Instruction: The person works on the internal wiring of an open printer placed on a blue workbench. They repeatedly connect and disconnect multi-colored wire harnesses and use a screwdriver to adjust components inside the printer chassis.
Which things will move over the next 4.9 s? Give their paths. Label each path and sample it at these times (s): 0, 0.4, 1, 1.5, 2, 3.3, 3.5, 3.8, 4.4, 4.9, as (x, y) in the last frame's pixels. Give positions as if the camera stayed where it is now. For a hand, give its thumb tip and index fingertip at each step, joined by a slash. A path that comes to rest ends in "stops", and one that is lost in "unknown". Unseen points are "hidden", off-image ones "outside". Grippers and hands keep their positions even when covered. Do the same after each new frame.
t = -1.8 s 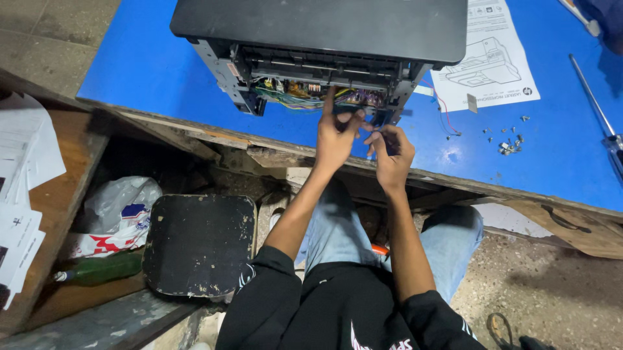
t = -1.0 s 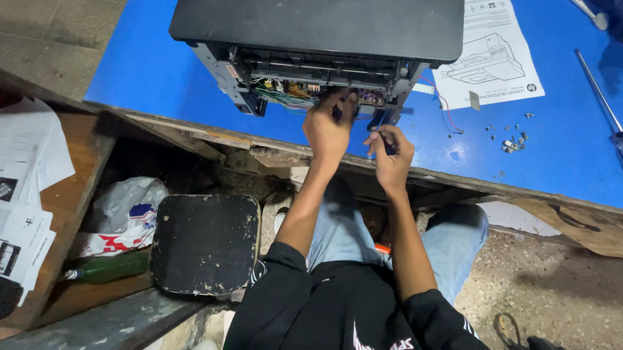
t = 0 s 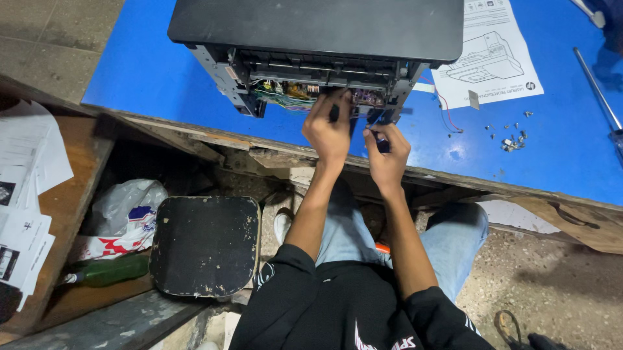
left hand: (345, 96)/(342, 90) (349, 128)/(351, 124) (359, 116)/(360, 103) (358, 106)/(359, 99) (360, 103)/(358, 100) (360, 100)/(355, 96) (354, 101)/(350, 99) stops
right hand: (366, 131)/(371, 129) (363, 117)/(366, 117) (366, 114)/(367, 110) (366, 125)/(369, 103) (365, 130)/(374, 106) (362, 141)/(368, 128) (361, 142)/(367, 131) (360, 143)/(366, 133) (360, 142)/(367, 132) (358, 131)/(370, 105)

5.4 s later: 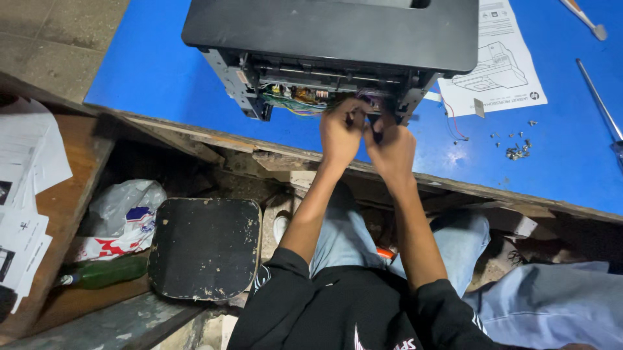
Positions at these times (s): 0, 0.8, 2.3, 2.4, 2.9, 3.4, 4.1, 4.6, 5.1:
left hand: (361, 110)/(366, 106) (362, 118)/(363, 106) (348, 114)/(341, 111) (349, 113)/(342, 105) (358, 111)/(356, 102) (358, 99)/(348, 98) (348, 102)/(347, 95) (356, 111)/(357, 92) (350, 100)/(354, 87)
right hand: (367, 128)/(379, 105) (375, 120)/(385, 100) (375, 127)/(381, 100) (373, 128)/(381, 99) (368, 137)/(377, 101) (366, 136)/(377, 104) (368, 142)/(381, 106) stops

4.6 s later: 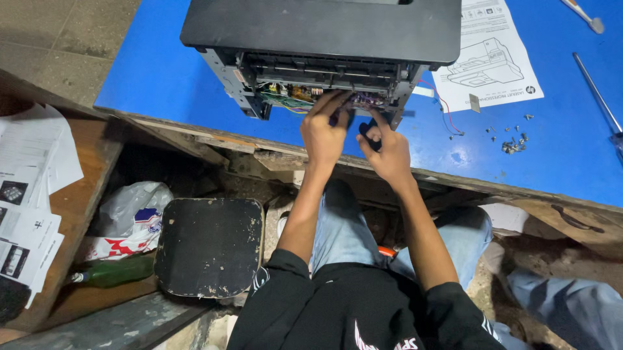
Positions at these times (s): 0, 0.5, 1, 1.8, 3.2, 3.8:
left hand: (347, 107)/(347, 89) (340, 97)/(344, 84) (331, 101)/(331, 90) (322, 94)/(320, 93) (322, 112)/(322, 100) (331, 107)/(328, 94)
right hand: (358, 139)/(371, 106) (358, 139)/(370, 105) (358, 138)/(370, 104) (337, 131)/(334, 105) (331, 139)/(336, 110) (331, 143)/(338, 115)

